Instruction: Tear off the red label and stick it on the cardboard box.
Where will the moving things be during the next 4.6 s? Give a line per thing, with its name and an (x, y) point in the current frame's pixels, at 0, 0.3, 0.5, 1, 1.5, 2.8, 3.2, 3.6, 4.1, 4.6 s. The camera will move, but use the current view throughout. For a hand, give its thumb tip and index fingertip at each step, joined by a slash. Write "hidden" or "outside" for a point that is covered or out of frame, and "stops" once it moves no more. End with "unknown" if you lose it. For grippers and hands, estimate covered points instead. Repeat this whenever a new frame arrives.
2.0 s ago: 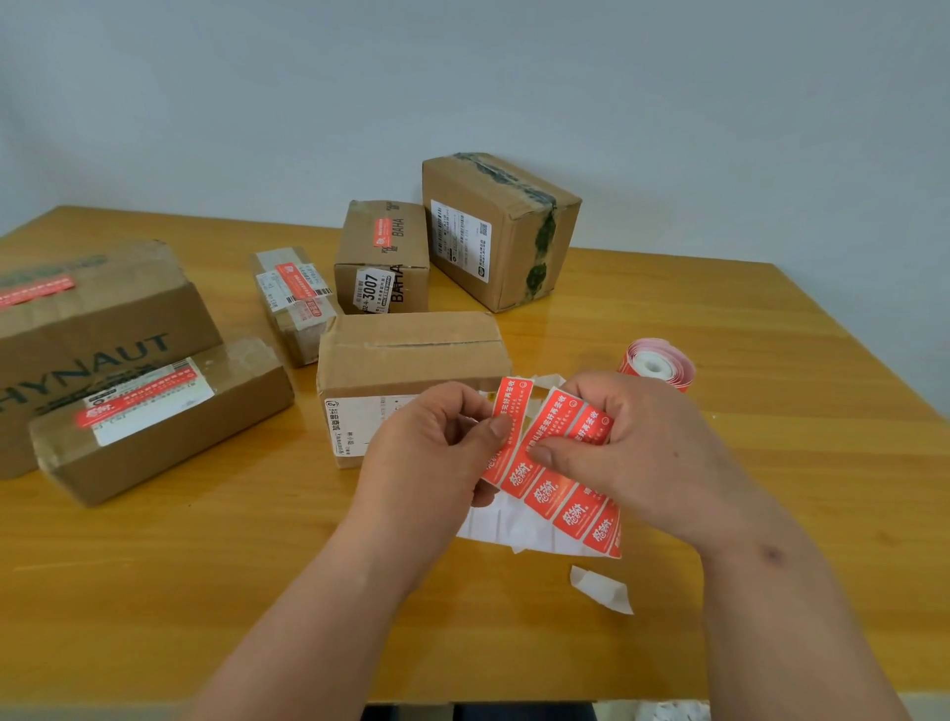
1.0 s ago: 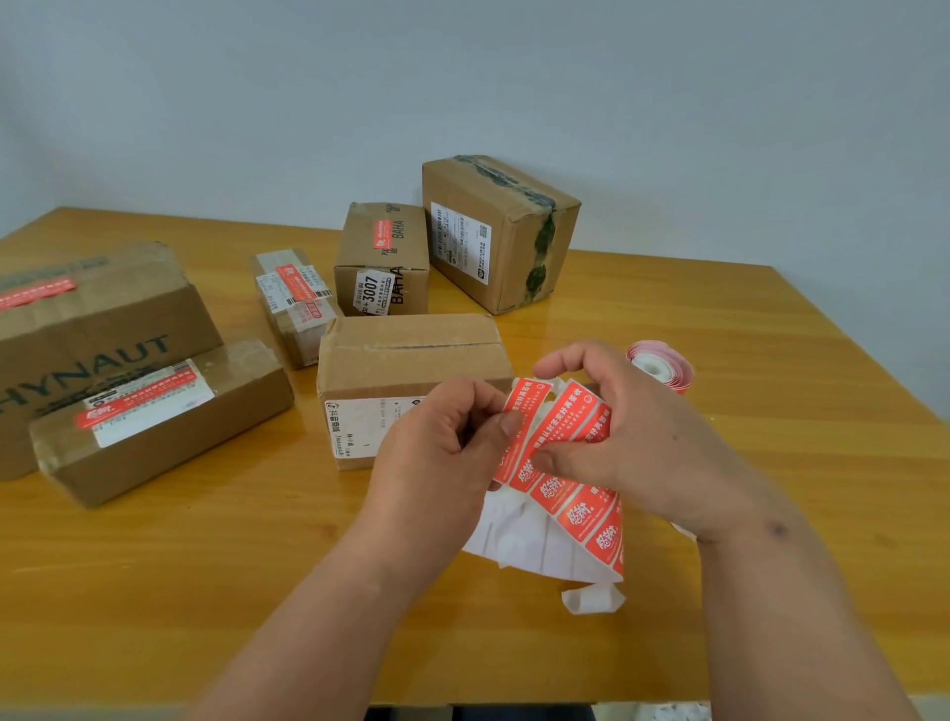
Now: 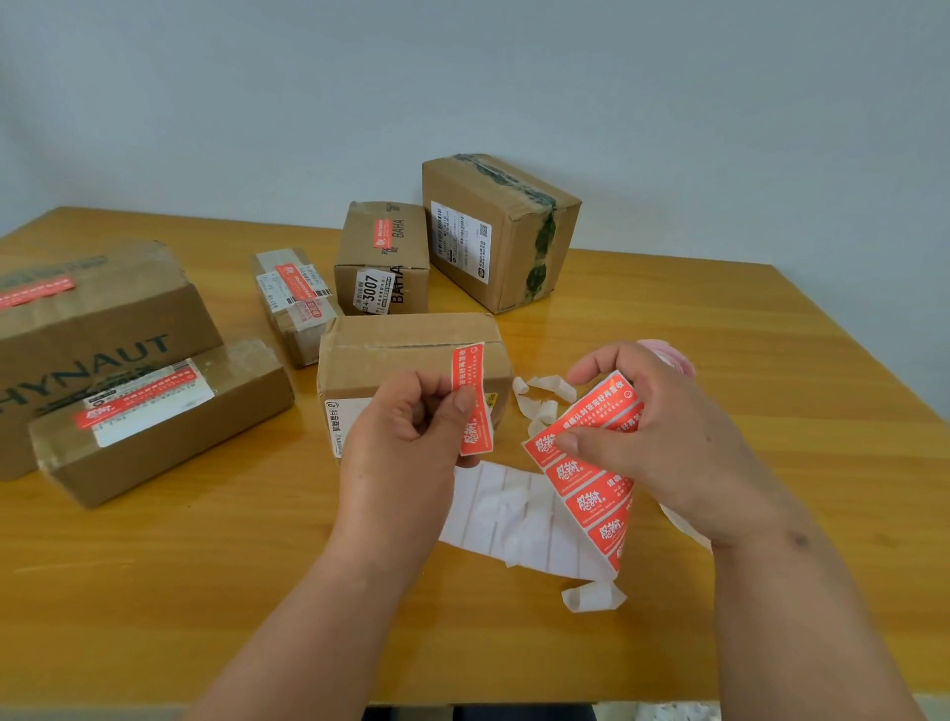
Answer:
red label: (472, 398) (482, 401) (486, 397) (503, 382) (543, 383) (484, 373) (497, 366) (497, 384) (468, 396) (438, 337)
strip of red labels on white backing: (591, 483) (580, 482) (571, 504) stops
white backing paper scrap: hidden hidden hidden hidden hidden (562, 404) (537, 420) hidden hidden hidden
left hand: (469, 386)/(478, 388) (474, 394)/(494, 380) (480, 396)/(499, 376) (515, 405)/(487, 363) (520, 416)/(545, 409) (429, 352)/(436, 375) (435, 361)/(449, 377) (454, 387)/(468, 368) (474, 390)/(479, 368) (396, 333)/(423, 316)
right hand: (544, 432)/(573, 376) (555, 383)/(586, 310) (525, 413)/(531, 432) (503, 415)/(525, 444) (524, 405)/(515, 435) (588, 414)/(591, 440) (554, 369)/(534, 397) (533, 372)/(526, 386) (514, 387)/(497, 374) (469, 332)/(453, 297)

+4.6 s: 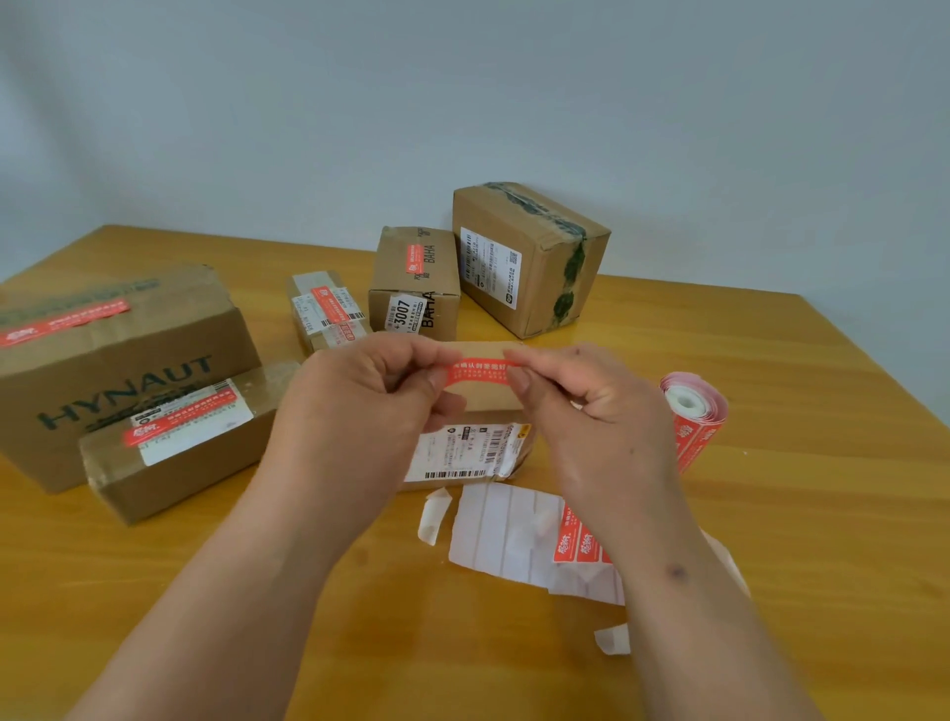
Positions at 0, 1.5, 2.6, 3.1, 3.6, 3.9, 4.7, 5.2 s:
red label: (481, 372) (444, 368) (444, 375) stops
strip of red labels on white backing: (572, 541) (572, 541) (572, 541) (572, 541) (572, 541) (572, 541) (572, 541) (615, 558)
left hand: (440, 366)/(468, 350) (410, 334)/(405, 348) (424, 351)/(413, 363) (421, 347)/(417, 331) (395, 355)/(405, 334) (395, 345)/(395, 331) (400, 348)/(402, 312) (547, 465)/(562, 442)
right hand: (511, 367)/(497, 333) (477, 348)/(470, 350) (476, 356)/(469, 356) (490, 340)/(488, 320) (490, 352)/(491, 339) (493, 335)/(494, 338) (585, 413)/(569, 379) (609, 488)/(574, 454)

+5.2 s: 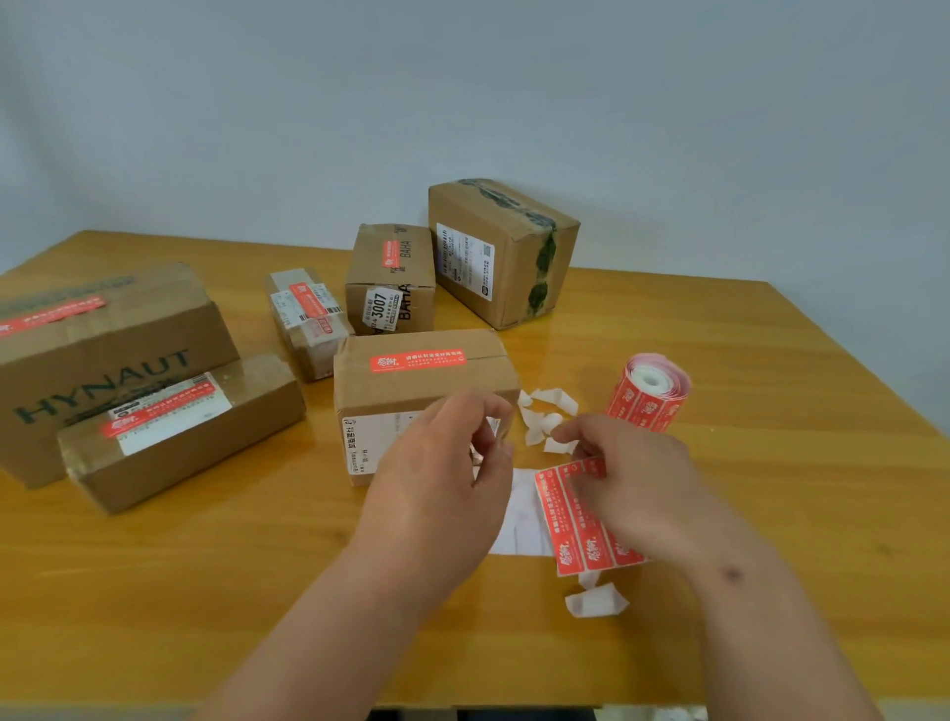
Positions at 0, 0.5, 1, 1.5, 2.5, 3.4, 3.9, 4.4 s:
red label: hidden (537, 487) (528, 510) (521, 512) (521, 500) (524, 474) (522, 463) (524, 457)
strip of red labels on white backing: (579, 523) (586, 501) (580, 518) (570, 517) (571, 515) (571, 509) (574, 500) (571, 507)
left hand: (512, 438)/(524, 414) (555, 433)/(541, 460) (561, 434)/(555, 467) (553, 435)/(543, 476) (544, 427)/(539, 462) (554, 420)/(541, 455) (541, 414)/(533, 448) (550, 420)/(537, 445)
right hand: (576, 462)/(543, 431) (557, 443)/(554, 437) (542, 454)/(559, 455) (536, 462)/(558, 469) (537, 464)/(559, 459) (537, 481)/(551, 468) (535, 466)/(567, 469) (531, 478)/(555, 433)

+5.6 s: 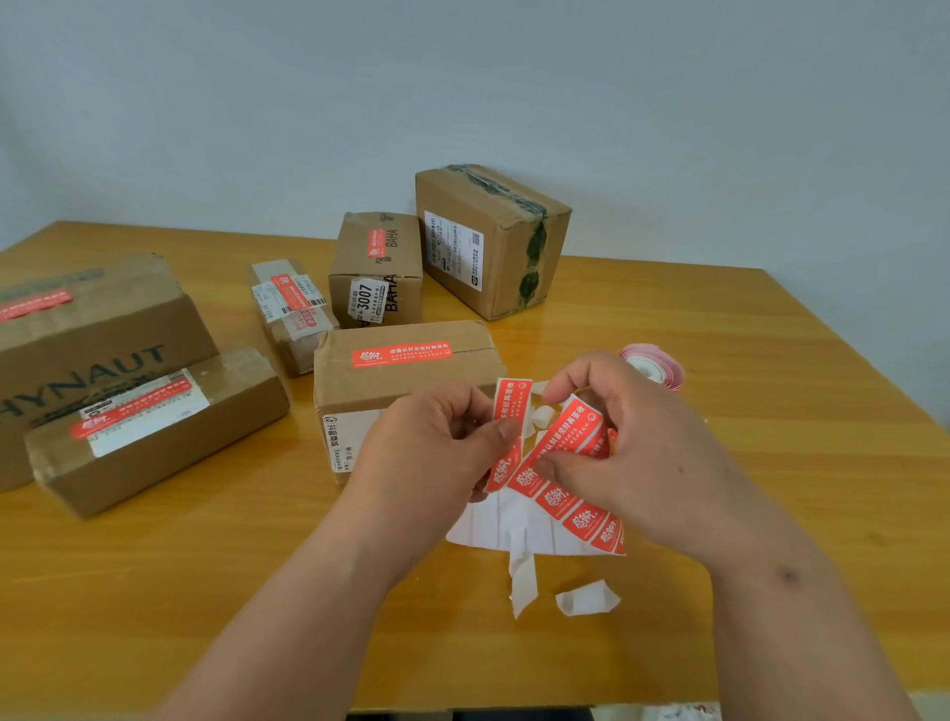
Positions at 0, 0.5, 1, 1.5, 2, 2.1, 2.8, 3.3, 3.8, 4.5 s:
red label: (508, 433) (498, 423) (488, 412) (511, 426) (520, 401) (518, 402) (514, 401) (468, 384) (485, 411) (501, 431)
strip of red labels on white backing: (567, 491) (575, 488) (598, 483) (567, 523) stops
left hand: (519, 412)/(512, 433) (499, 405)/(499, 424) (491, 401)/(494, 407) (519, 410)/(505, 402) (487, 447)/(490, 400) (485, 447)/(485, 401) (475, 429)/(465, 405) (498, 422)/(472, 398) (503, 417)/(477, 393) (505, 427)/(486, 412)
right hand: (518, 460)/(546, 400) (537, 451)/(563, 404) (584, 395)/(613, 326) (523, 372)/(522, 359) (547, 352)/(545, 347) (546, 352)/(544, 347) (527, 370)/(533, 345) (492, 417)/(477, 426) (498, 413)/(476, 416) (511, 421)/(499, 437)

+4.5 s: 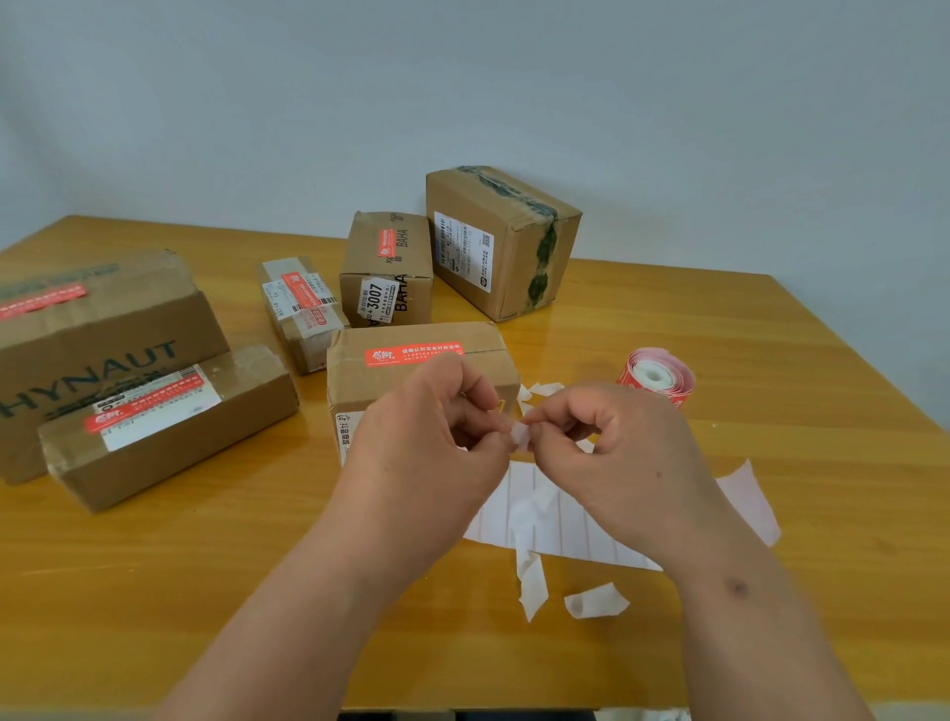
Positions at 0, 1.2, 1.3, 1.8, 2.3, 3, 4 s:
cardboard box with white shipping label: (392, 379) (392, 379) (392, 379) (392, 379) (392, 379) (415, 327) (418, 380)
red label: (515, 433) (548, 398) (544, 411) (491, 377) (374, 340) (281, 228) (300, 284)
left hand: (519, 429)/(501, 414) (538, 439)/(535, 396) (524, 424)/(525, 405) (472, 372)/(487, 373) (362, 316)/(380, 319) (321, 295)/(261, 219) (366, 342)/(289, 275)
right hand: (525, 423)/(513, 438) (577, 393)/(570, 409) (556, 402)/(549, 423) (496, 387)/(497, 377) (494, 338)/(487, 303) (504, 317)/(526, 279) (477, 332)/(491, 337)

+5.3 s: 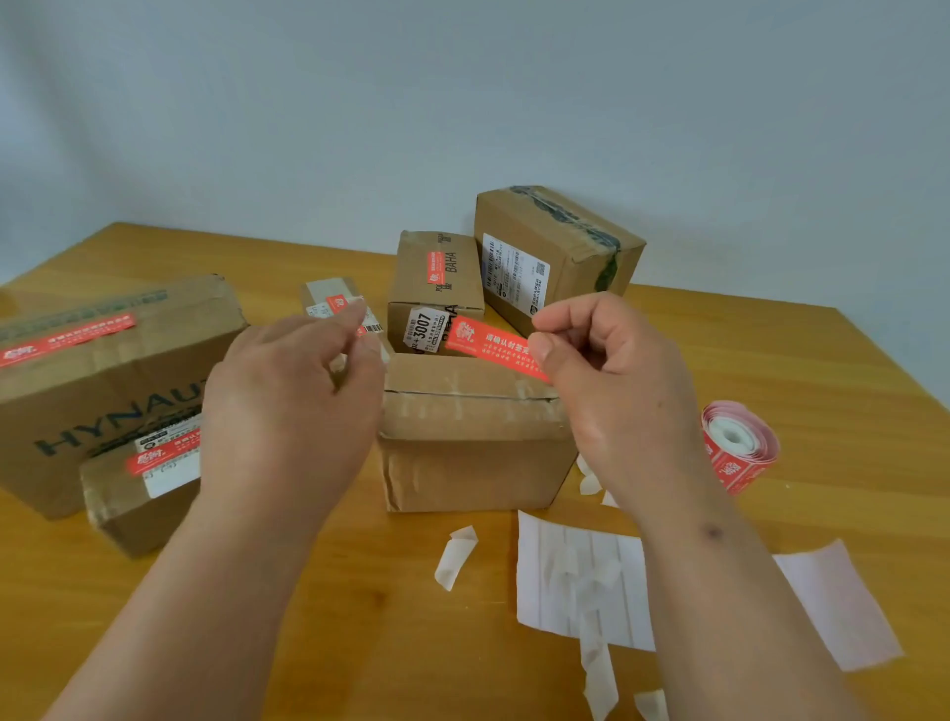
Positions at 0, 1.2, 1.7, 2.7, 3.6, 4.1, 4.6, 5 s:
cardboard box with white shipping label: (475, 430) (475, 430) (475, 430) (475, 430) (475, 430) (475, 430) (475, 430) (458, 420)
red label: (497, 346) (463, 380) (461, 389) (456, 393) (464, 395) (467, 397) (463, 399) (447, 385)
left hand: (361, 324)/(368, 303) (394, 376)/(423, 356) (398, 386)/(430, 366) (424, 398)/(433, 394) (466, 429)/(462, 395) (404, 388)/(414, 333) (427, 384)/(404, 331) (440, 424)/(396, 335)
right hand: (526, 334)/(529, 323) (470, 351)/(474, 348) (472, 361)/(470, 356) (489, 358)/(491, 343) (500, 379)/(505, 343) (516, 357)/(506, 350) (496, 385)/(505, 343) (475, 466)/(504, 342)

